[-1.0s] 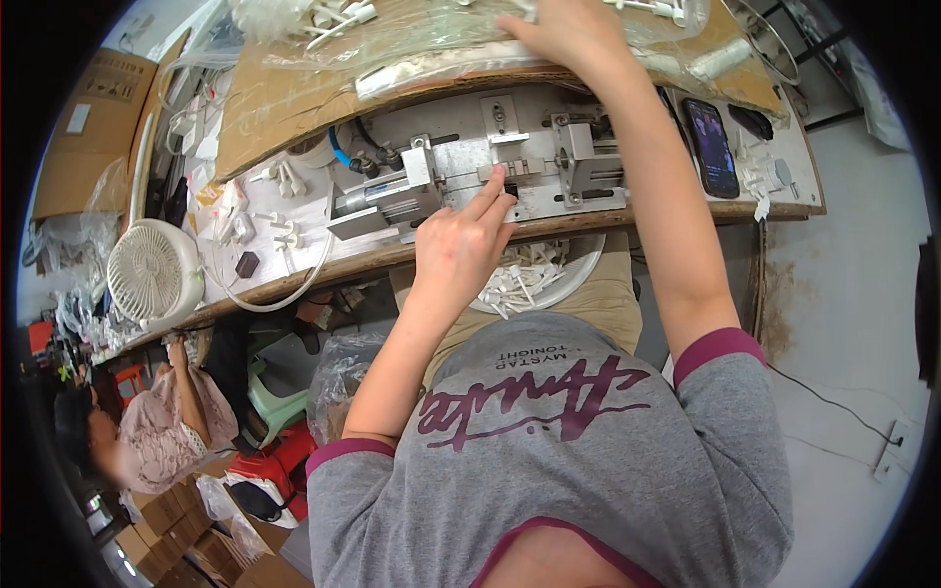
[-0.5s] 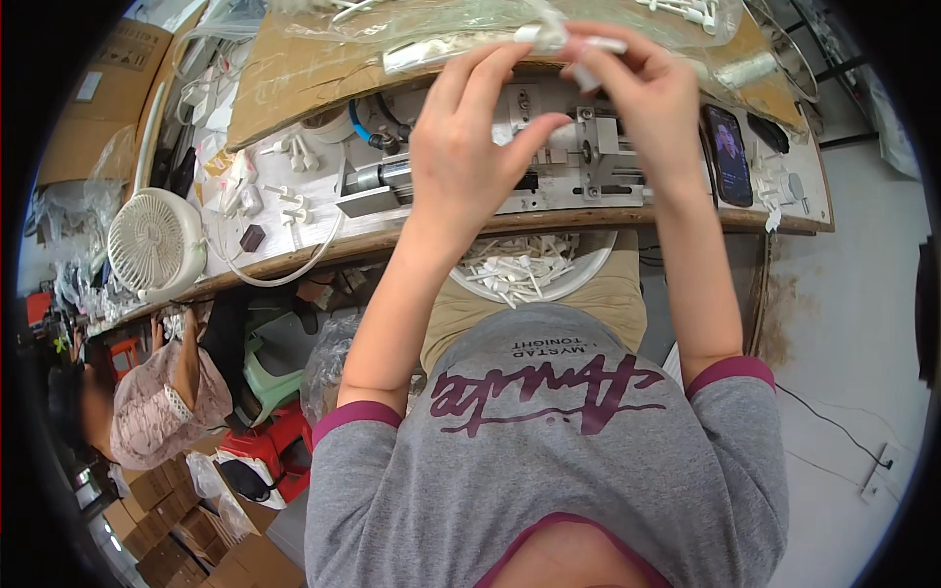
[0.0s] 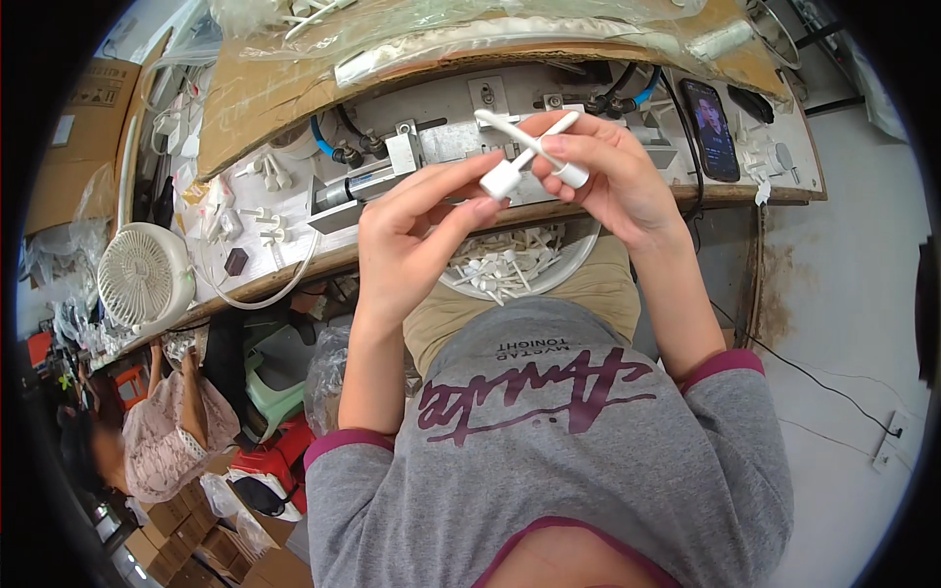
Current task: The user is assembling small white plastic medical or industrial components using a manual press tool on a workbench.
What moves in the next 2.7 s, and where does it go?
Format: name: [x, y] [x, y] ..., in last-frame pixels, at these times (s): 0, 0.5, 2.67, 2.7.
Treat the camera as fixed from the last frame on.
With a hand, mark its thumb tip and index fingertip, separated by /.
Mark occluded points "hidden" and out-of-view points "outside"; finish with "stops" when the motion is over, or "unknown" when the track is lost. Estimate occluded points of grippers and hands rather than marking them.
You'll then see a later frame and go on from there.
white plastic stem with cap: [523, 159] [489, 163] hidden hidden
white plastic stem with cap: [535, 147] [557, 142] [504, 243] [504, 243]
bunch of white plastic stems: hidden hidden outside [503, 12]
left hand: [493, 212]/[492, 158] [500, 219]/[499, 193] [494, 6]/outside [503, 20]/[507, 13]
right hand: [554, 137]/[519, 129] [575, 140]/[575, 134] [495, 209]/[513, 155] [496, 198]/[520, 138]

